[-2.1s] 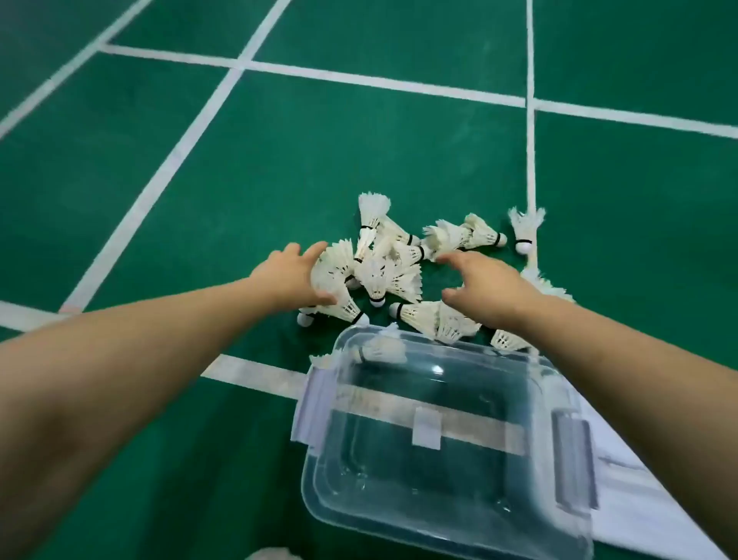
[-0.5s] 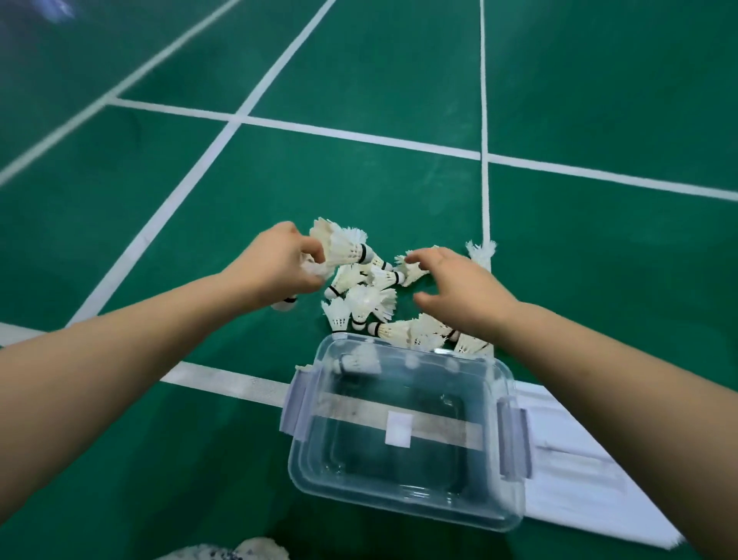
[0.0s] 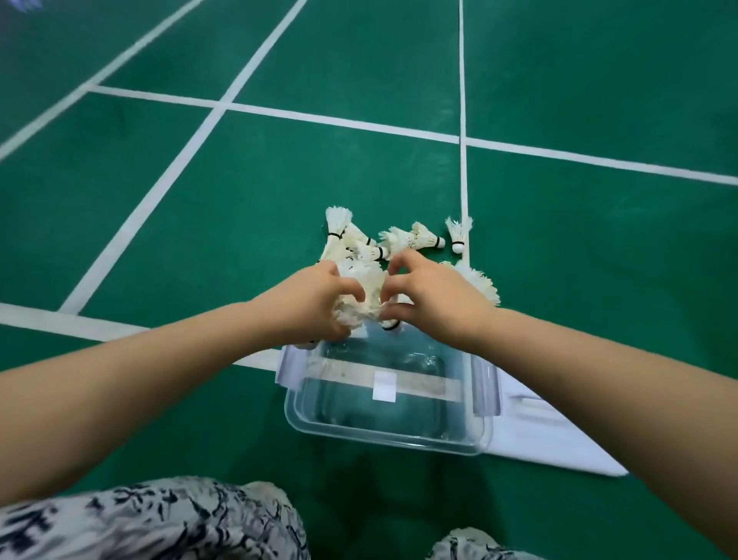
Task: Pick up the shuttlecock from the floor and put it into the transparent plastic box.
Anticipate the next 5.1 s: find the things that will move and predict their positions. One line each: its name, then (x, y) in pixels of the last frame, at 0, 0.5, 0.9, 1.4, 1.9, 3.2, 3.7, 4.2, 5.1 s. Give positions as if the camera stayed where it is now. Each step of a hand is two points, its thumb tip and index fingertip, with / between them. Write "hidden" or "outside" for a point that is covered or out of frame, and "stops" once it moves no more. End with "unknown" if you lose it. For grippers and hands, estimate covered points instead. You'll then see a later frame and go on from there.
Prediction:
white feather shuttlecock: (371, 289) (367, 355) (357, 347) hidden hidden (348, 355) stops
white feather shuttlecock: (349, 309) (340, 344) (348, 375) (378, 365) (381, 380) (375, 356) stops
white feather shuttlecock: hidden hidden hidden hidden hidden (360, 392) (389, 378) (397, 354) (397, 357)
left hand: (352, 330)/(367, 300) (351, 358)/(369, 306) (355, 399)/(377, 346) (388, 391)/(395, 342) (387, 402)/(402, 355) (363, 407)/(382, 330) (385, 399)/(399, 325) (372, 388)/(382, 372) (400, 292)/(424, 259)
right hand: (377, 312)/(379, 304) (380, 359)/(377, 369) (357, 351)/(366, 352) (389, 406)/(390, 375) (389, 378)/(385, 367) (384, 387)/(373, 383) (398, 371)/(404, 381) (411, 348)/(408, 353) (456, 299)/(443, 303)

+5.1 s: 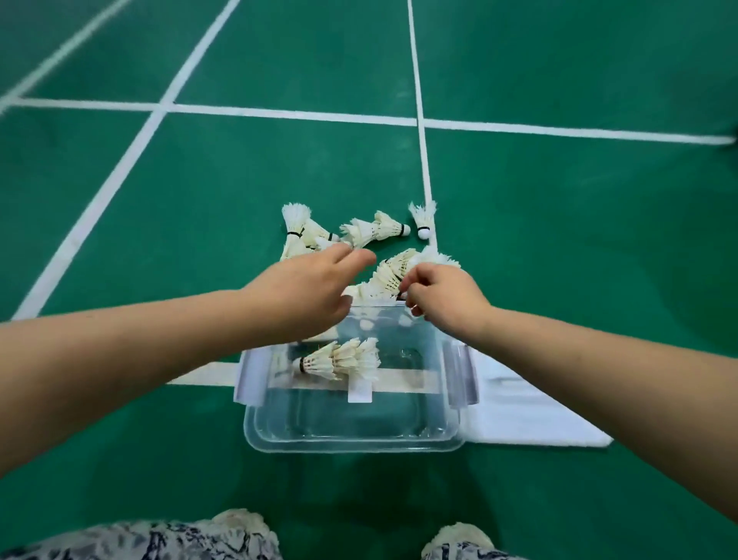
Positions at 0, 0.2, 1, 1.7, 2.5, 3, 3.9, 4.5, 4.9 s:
white feather shuttlecock: hidden hidden (460, 250) (431, 251) (380, 335) (365, 337) stops
white feather shuttlecock: hidden hidden (434, 262) (396, 258) (350, 333) (352, 338) (401, 326) (387, 349) (384, 354)
white feather shuttlecock: hidden hidden (417, 264) (376, 259) (328, 336) (332, 343) (342, 340) (330, 362) (333, 371)
left hand: (351, 289)/(374, 249) (367, 263)/(388, 219) (420, 272)/(430, 241) (392, 270)/(400, 232) (347, 349)/(346, 306) (350, 356)/(349, 315) (362, 352)/(353, 311) (342, 382)/(341, 346) (344, 392)/(348, 353)
right hand: (415, 288)/(400, 294) (437, 273)/(427, 275) (426, 271)/(426, 282) (404, 261)/(406, 277) (402, 351)/(397, 359) (385, 354)/(383, 337) (401, 323)/(410, 329) (399, 342)/(397, 351) (388, 358)/(384, 355)

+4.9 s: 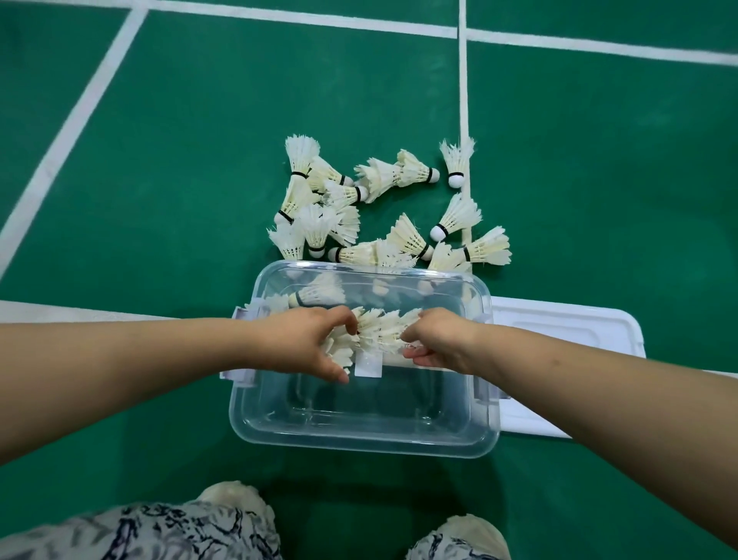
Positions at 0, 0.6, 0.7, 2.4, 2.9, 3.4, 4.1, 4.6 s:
white feather shuttlecock: (400, 329) (406, 321) (406, 321) (391, 355) (389, 351) (408, 365) (414, 340) (409, 337)
white feather shuttlecock: (339, 349) (351, 348) (351, 347) (330, 398) (323, 395) stops
left hand: (351, 378)/(358, 330) (363, 382)/(375, 329) (363, 380)/(375, 327) (322, 382)/(343, 321) (352, 359)/(369, 342) (392, 370)/(416, 332) (395, 361)/(398, 327) (402, 362)/(408, 298)
right hand: (404, 336)/(400, 330) (425, 313)/(419, 313) (424, 318)/(417, 316) (350, 410)/(354, 413) (397, 375)/(394, 383) (427, 361)/(429, 357) (432, 329)/(421, 315) (427, 328)/(423, 315)

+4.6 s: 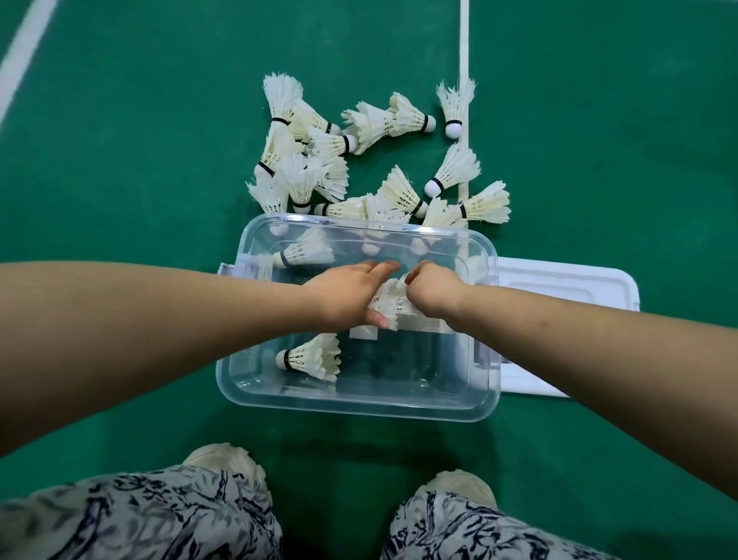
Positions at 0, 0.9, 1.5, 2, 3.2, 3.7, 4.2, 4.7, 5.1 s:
white feather shuttlecock: (400, 192) hidden hidden (390, 182) (402, 294) (389, 356) (363, 361) (342, 355) (342, 360)
white feather shuttlecock: (383, 215) (377, 216) (374, 217) (380, 211) (327, 292) (333, 309) (321, 296) (329, 293) (361, 310)
white feather shuttlecock: (345, 210) hidden hidden (364, 189) (307, 311) (312, 319) hidden hidden hidden
left hand: (392, 324)/(399, 258) (390, 183)/(397, 179) (367, 235)/(372, 191) (388, 201)/(378, 175) (302, 309)/(291, 301) (303, 319)/(299, 316) (271, 303)/(279, 301) (273, 304)/(282, 299) (320, 306)/(325, 300)
right hand: (419, 288)/(416, 275) (406, 198)/(398, 208) (382, 218)/(378, 183) (384, 188)/(386, 176) (395, 284)/(419, 288) (365, 320)/(389, 332) (368, 328)/(380, 347) (361, 356)/(360, 353) (392, 331)/(389, 318)

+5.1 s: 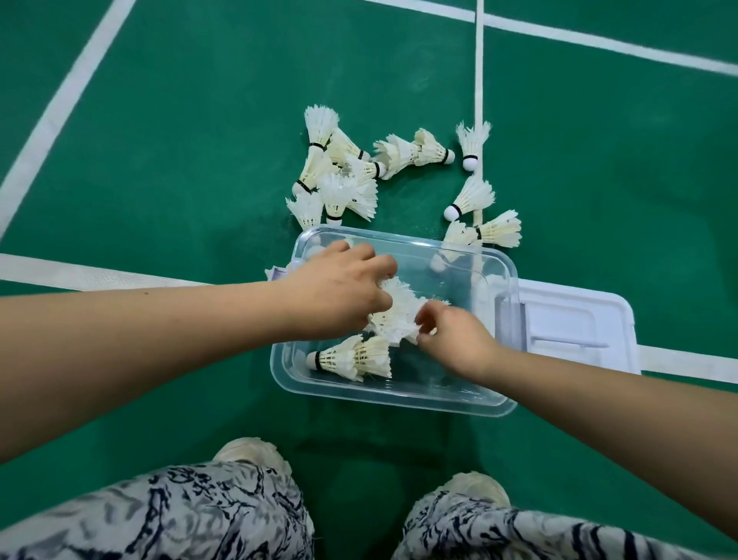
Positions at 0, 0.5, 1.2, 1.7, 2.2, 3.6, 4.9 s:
white feather shuttlecock: (395, 314) (421, 344) (412, 344) (379, 355) (387, 360) stops
white feather shuttlecock: hidden hidden (391, 318) (369, 324) (381, 321) (414, 344) (410, 363)
left hand: (364, 307)/(366, 302) (412, 337)/(412, 335) (397, 347)/(407, 307) (381, 359)/(396, 307) (388, 348)/(388, 299) (379, 337)/(377, 310) (408, 244)/(411, 239)
right hand: (420, 335)/(416, 325) (448, 372)/(451, 364) (429, 346)/(423, 356) (388, 374)/(390, 368) (386, 342)/(387, 313) (417, 334)/(424, 346) (424, 253)/(412, 262)

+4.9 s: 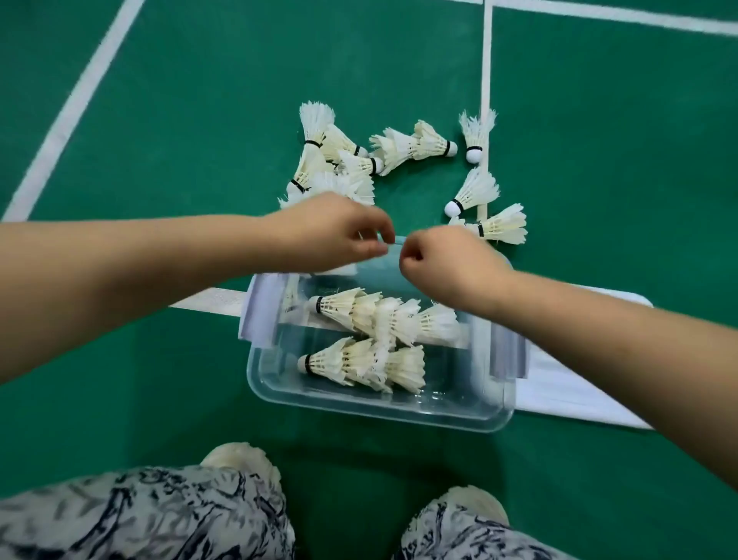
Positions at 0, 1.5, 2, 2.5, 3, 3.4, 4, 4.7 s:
white feather shuttlecock: (360, 189) (378, 168) (456, 208) (443, 303) (435, 363) (418, 370) (423, 373) (423, 373)
white feather shuttlecock: (330, 187) (352, 164) (409, 207) (390, 326) (369, 322) (377, 324) (395, 314) (451, 267)
white feather shuttlecock: hidden (319, 192) (353, 240) hidden hidden hidden (355, 338) (409, 319)
left hand: (388, 243)/(394, 238) (347, 174)/(333, 165) (403, 216)/(381, 191) (373, 340)/(366, 320) (357, 335)/(351, 316) (362, 343)/(359, 321) (383, 323)/(377, 302) (400, 308)/(396, 282)
right hand: (408, 251)/(398, 262) (381, 153)/(377, 159) (464, 182)/(460, 211) (438, 335)/(452, 349) (437, 339)/(430, 346) (434, 354)/(418, 354) (389, 345)/(405, 294) (432, 293)/(456, 285)

